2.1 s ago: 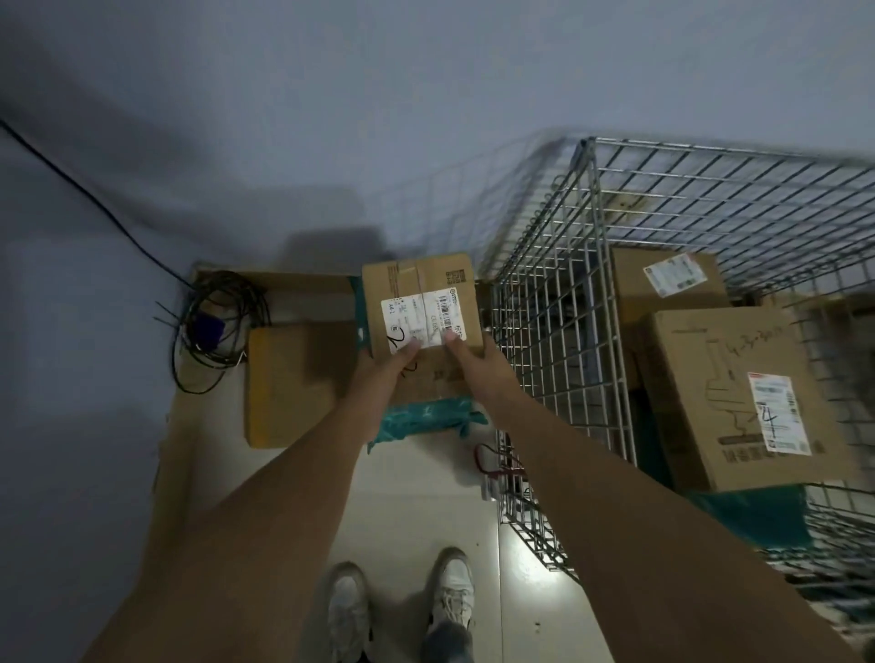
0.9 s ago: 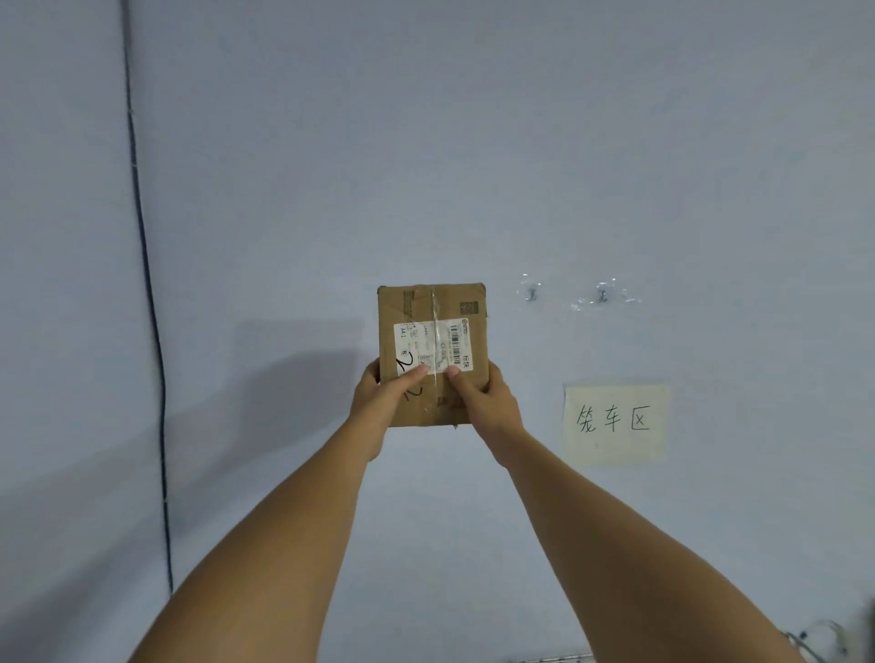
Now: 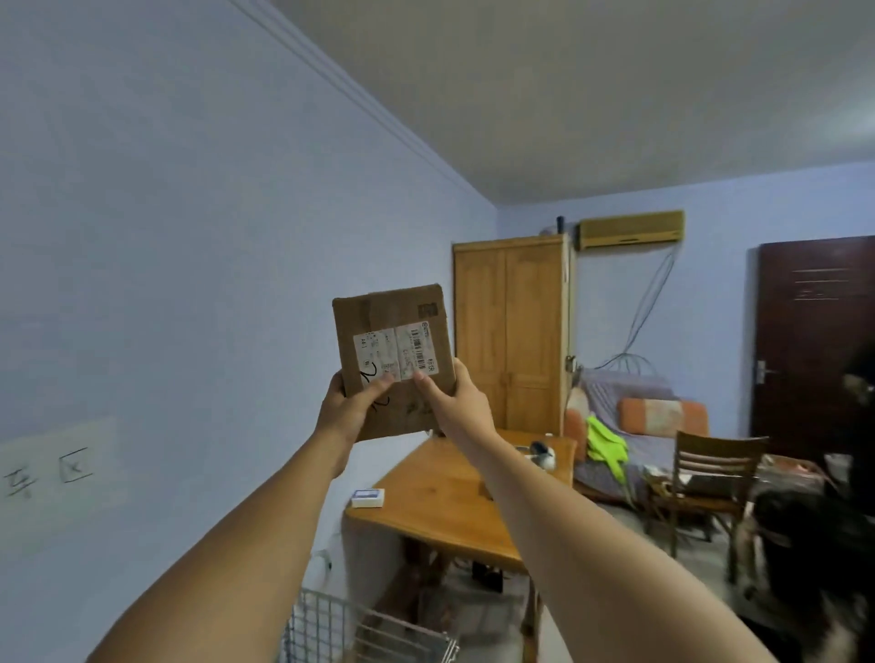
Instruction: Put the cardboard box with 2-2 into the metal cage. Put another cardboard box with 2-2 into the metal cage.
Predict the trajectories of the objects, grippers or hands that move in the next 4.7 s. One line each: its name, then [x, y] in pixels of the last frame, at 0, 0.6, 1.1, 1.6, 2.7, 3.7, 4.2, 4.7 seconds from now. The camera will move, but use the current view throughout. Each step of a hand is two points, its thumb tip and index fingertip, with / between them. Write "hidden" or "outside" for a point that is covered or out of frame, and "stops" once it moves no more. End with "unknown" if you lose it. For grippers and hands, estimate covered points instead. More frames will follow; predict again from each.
small cardboard box marked 2-2: [395, 361] [511, 358] [418, 353] [316, 433] outside outside [300, 651] hidden
left hand: [391, 372]/[371, 363] [504, 367]/[490, 363] [410, 362]/[395, 359] [308, 452]/[289, 454] outside outside [248, 618]/[217, 631] [215, 446]/[174, 442]
right hand: [418, 370]/[436, 354] [522, 365]/[535, 359] [421, 360]/[429, 357] [316, 448]/[317, 447] outside outside [273, 594]/[275, 595] [248, 432]/[241, 425]

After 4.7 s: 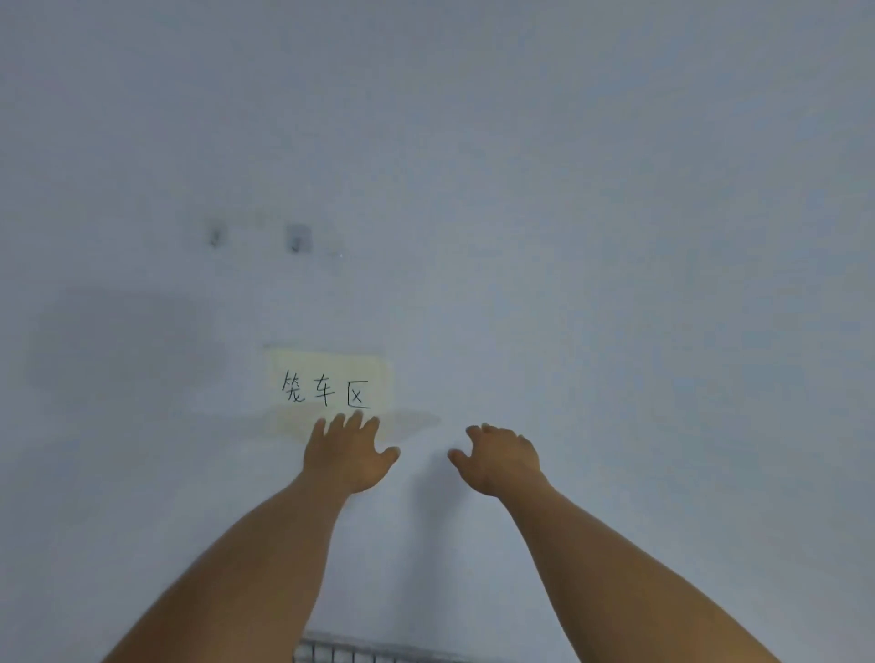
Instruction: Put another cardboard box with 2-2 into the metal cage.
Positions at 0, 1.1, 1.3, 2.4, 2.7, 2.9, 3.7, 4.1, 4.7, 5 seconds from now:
small taped cardboard box with QR code: hidden hidden hidden hidden hidden outside outside outside [46, 532] outside
left hand: [393, 438]/[370, 407] outside outside outside/[19, 304] [22, 370]/[42, 350] [33, 442]/[54, 428] outside outside [67, 565]/[70, 560] [40, 412]/[48, 405]
right hand: [451, 442]/[471, 425] outside outside [29, 324]/[86, 311] [58, 362]/[109, 350] [78, 433]/[128, 425] outside outside [83, 564]/[113, 568] [57, 415]/[94, 416]

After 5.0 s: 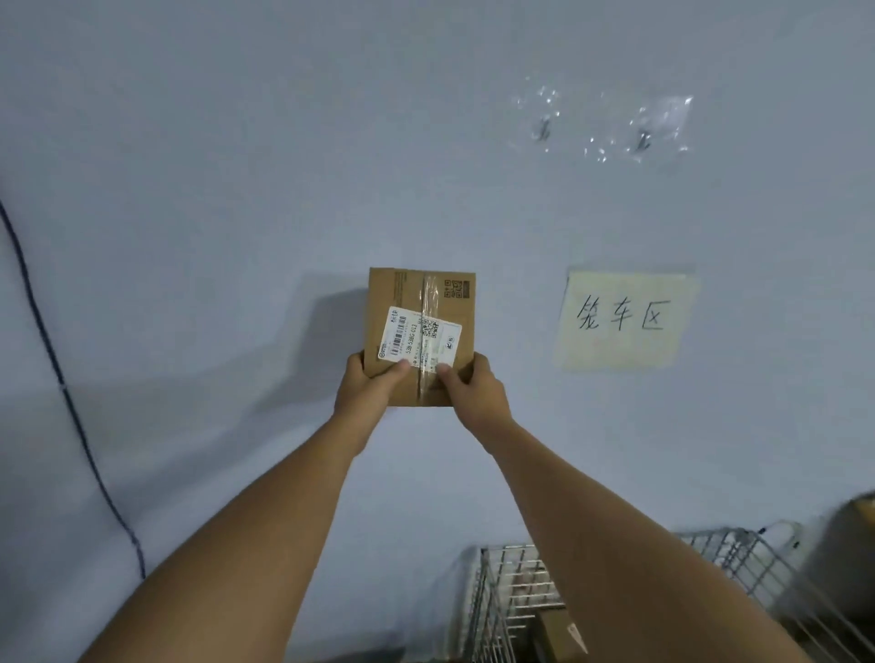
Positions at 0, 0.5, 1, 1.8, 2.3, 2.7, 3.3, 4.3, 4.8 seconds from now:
small taped cardboard box with QR code: [420, 336] outside outside hidden hidden hidden outside outside outside
left hand: [408, 370]/[384, 362] [402, 144]/[374, 145] [722, 164]/[663, 165] unknown
right hand: [442, 371]/[459, 368] [461, 157]/[489, 156] [808, 189]/[836, 186] unknown

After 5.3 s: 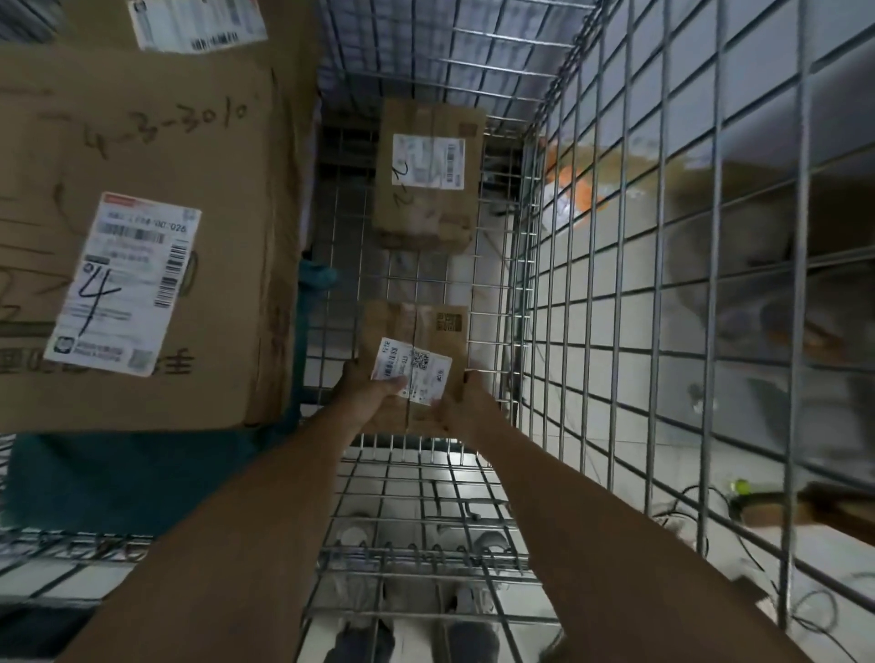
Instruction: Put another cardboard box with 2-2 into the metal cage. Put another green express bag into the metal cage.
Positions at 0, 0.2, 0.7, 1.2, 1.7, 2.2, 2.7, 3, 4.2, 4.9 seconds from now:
left hand: [408, 382]/[388, 371] [405, 383]/[388, 372] [415, 379]/[394, 325] unknown
right hand: [438, 402]/[458, 381] [437, 399]/[461, 379] [453, 379]/[469, 372] unknown

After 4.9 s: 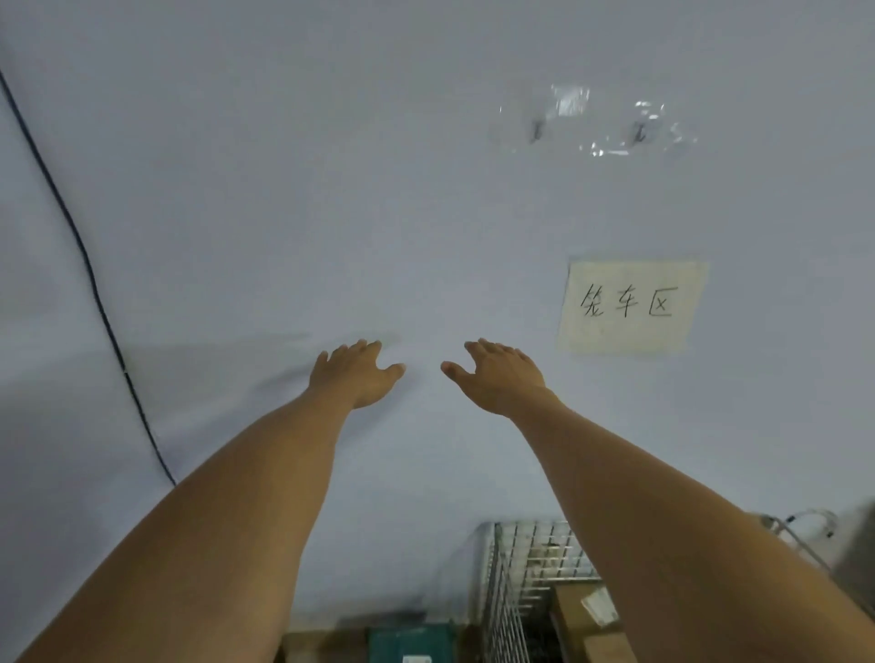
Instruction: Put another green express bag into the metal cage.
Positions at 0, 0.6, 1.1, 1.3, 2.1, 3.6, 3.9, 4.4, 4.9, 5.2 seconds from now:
green express bag with white label: [412, 647] [412, 647] outside outside [407, 642] [572, 191] outside hidden hidden hidden
left hand: [401, 364]/[374, 343] [401, 637]/outside outside outside [393, 647]/[385, 635] [555, 196]/[514, 184] outside unknown
right hand: [447, 363]/[471, 346] [428, 624]/[453, 632] outside outside [420, 649]/[434, 641] [645, 205]/[678, 193] outside unknown

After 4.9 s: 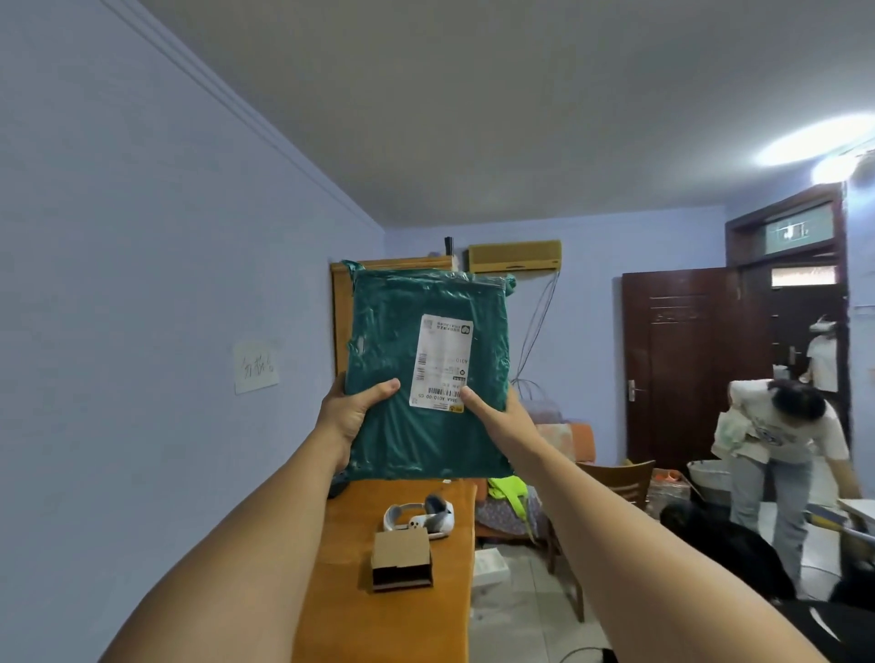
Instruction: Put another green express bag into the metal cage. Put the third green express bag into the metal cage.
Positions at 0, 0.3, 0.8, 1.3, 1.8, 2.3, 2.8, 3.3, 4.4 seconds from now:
green express bag with white label: [428, 373] [390, 355] [238, 378] [52, 464] outside outside outside outside outside
left hand: [400, 382]/[376, 372] [364, 364]/[344, 359] [203, 391]/[174, 393] [8, 496]/outside outside outside outside outside outside
right hand: [455, 384]/[476, 378] [409, 362]/[428, 357] [252, 382]/[255, 377] [74, 474]/[69, 465] outside outside outside outside outside

